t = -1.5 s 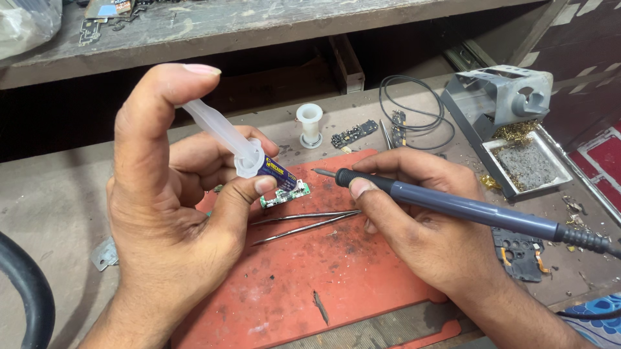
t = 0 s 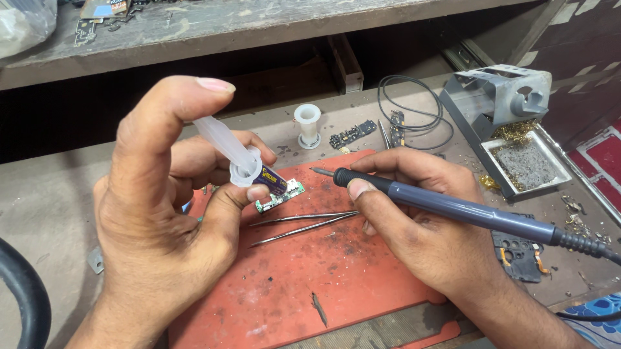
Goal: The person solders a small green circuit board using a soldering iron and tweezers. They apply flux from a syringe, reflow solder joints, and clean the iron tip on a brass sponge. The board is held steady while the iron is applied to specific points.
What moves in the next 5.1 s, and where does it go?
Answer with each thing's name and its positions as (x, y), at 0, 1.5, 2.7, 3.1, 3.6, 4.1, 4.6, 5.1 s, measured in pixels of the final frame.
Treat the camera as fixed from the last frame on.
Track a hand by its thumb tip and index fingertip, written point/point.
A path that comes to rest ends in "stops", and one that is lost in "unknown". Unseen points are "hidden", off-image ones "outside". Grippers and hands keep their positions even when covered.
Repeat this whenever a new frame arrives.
flux syringe with blue label: (247, 167) (212, 147) (221, 150) (193, 125) (255, 147) (297, 150) stops
blue-grey soldering iron: (454, 207) (454, 209) (454, 211) (454, 210) (471, 209) (472, 210) (477, 207) (479, 207)
black metal tweezers: (307, 222) (307, 222) (307, 222) (307, 222) (307, 222) (307, 222) (313, 213) (286, 181)
left hand: (237, 173)/(208, 92) (206, 170)/(113, 44) (221, 164)/(142, 54) (200, 144)/(51, 63) (241, 162)/(252, 127) (284, 189)/(280, 167) (301, 225)/(305, 206) (283, 199)/(272, 174)
right hand: (357, 186)/(357, 178) (356, 185)/(355, 173) (358, 189)/(357, 176) (356, 186)/(355, 174) (378, 166)/(372, 146) (382, 167)/(376, 143) (391, 162)/(386, 140) (395, 160)/(389, 135)

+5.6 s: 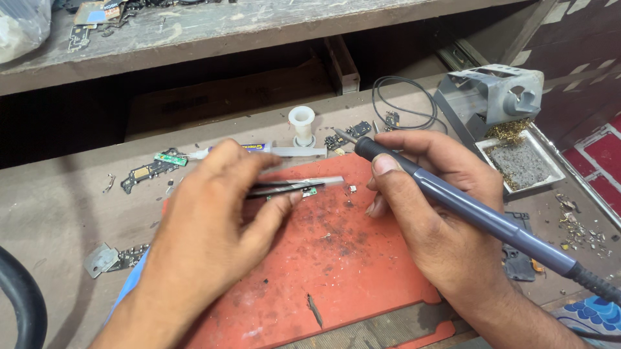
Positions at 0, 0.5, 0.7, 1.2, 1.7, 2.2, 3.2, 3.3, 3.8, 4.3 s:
blue-grey soldering iron: (470, 207) (466, 208) (461, 215) (460, 204) (451, 204) (448, 205) stops
black metal tweezers: (289, 187) (233, 128) (249, 144) (254, 154) (257, 157) (256, 156) (255, 155) stops
small green circuit board with USB port: (303, 193) (290, 195) stops
left hand: (284, 198)/(274, 161) (260, 157)/(262, 138) (272, 162)/(272, 145) (276, 171)/(271, 160) (279, 175)/(275, 163) (279, 175)/(273, 165) (277, 175)/(274, 166) (277, 174)/(274, 165) stops
right hand: (381, 165)/(375, 144) (377, 170)/(369, 146) (363, 190)/(359, 170) (363, 188)/(357, 183) (352, 202)/(350, 194) stops

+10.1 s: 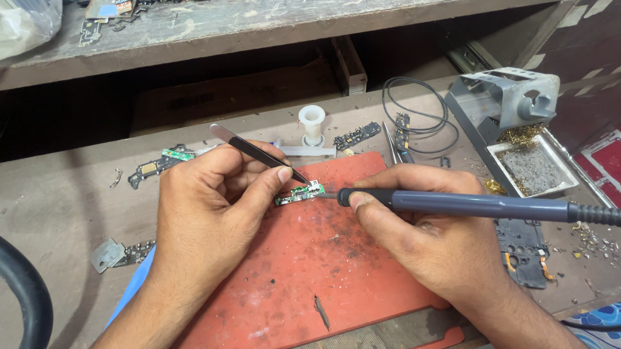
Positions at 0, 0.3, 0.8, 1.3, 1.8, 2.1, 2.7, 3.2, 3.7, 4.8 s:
blue-grey soldering iron: (457, 205) (455, 204) (459, 204) (463, 203) (535, 184) outside outside outside outside outside
black metal tweezers: (259, 154) (260, 155) (260, 155) (259, 153) (281, 120) (316, 111) (487, 73) (510, 81) (516, 77) (519, 76)
left hand: (281, 174)/(280, 163) (281, 172)/(280, 164) (281, 174)/(280, 165) (279, 170)/(278, 161) (285, 152)/(303, 115) (320, 136)/(336, 108) (507, 78)/(503, 59) (514, 97)/(513, 76) (523, 93)/(520, 73) (525, 94)/(524, 70)
right hand: (362, 206)/(360, 198) (356, 202)/(354, 195) (362, 203)/(357, 194) (362, 201)/(358, 193) (440, 151)/(428, 138) (550, 157)/(535, 133) (556, 144)/(555, 139) (565, 141)/(570, 130) (570, 140)/(578, 132) (566, 145)/(570, 132)

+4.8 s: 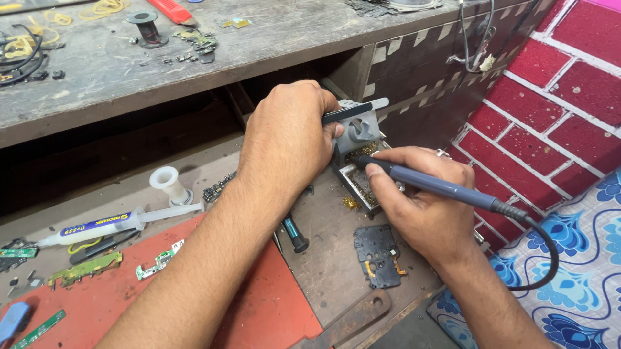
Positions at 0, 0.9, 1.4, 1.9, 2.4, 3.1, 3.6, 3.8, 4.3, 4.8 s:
blue-grey soldering iron: (434, 185) (440, 182) (445, 179) (440, 183) (435, 182) (437, 183) (438, 185) (440, 182) (488, 173) (436, 193)
black metal tweezers: (333, 117) (333, 118) (331, 119) (332, 118) (330, 119) (331, 118) (331, 120) (331, 119) (331, 118) (159, 132)
left hand: (341, 131)/(336, 112) (340, 132)/(336, 114) (338, 131)/(333, 116) (339, 130)/(334, 115) (337, 130)/(333, 115) (340, 132)/(334, 115) (340, 131)/(334, 114) (339, 131)/(333, 116) (339, 132)/(334, 116) (182, 137)/(186, 137)
right hand: (376, 168)/(378, 157) (379, 166)/(380, 154) (380, 162)/(380, 152) (376, 167)/(379, 158) (378, 161)/(382, 155) (378, 163)/(381, 156) (378, 166)/(380, 159) (383, 159)/(385, 151) (420, 153)/(412, 155) (391, 174)/(363, 173)

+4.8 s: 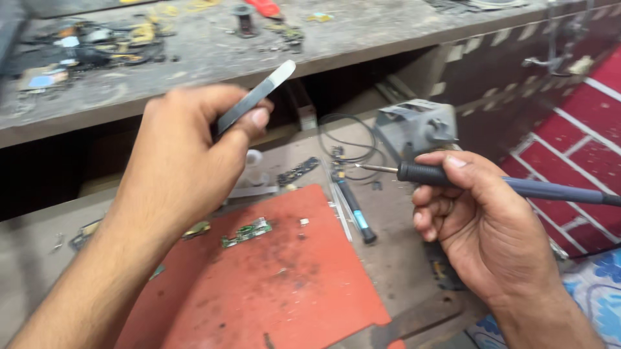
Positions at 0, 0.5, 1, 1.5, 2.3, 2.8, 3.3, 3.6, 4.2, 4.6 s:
blue-grey soldering iron: (509, 186) (427, 181) (421, 188) (401, 204) (411, 184) (416, 177) stops
black metal tweezers: (238, 111) (246, 165) (209, 144) (240, 186) (199, 159) (208, 168) (212, 170) stops
white solder wire spool: (255, 167) (255, 167) (241, 159) (271, 198) (226, 166) (238, 174) stops
left hand: (258, 116)/(259, 117) (264, 169)/(257, 133) (237, 154)/(259, 127) (264, 191)/(287, 155) (229, 165)/(237, 145) (242, 172)/(247, 131) (242, 175)/(249, 135) stops
right hand: (459, 164)/(427, 162) (358, 177)/(352, 168) (357, 173)/(348, 159) (320, 195)/(325, 161) (363, 169)/(344, 166) (369, 163)/(366, 175) (367, 163)/(363, 176) stops

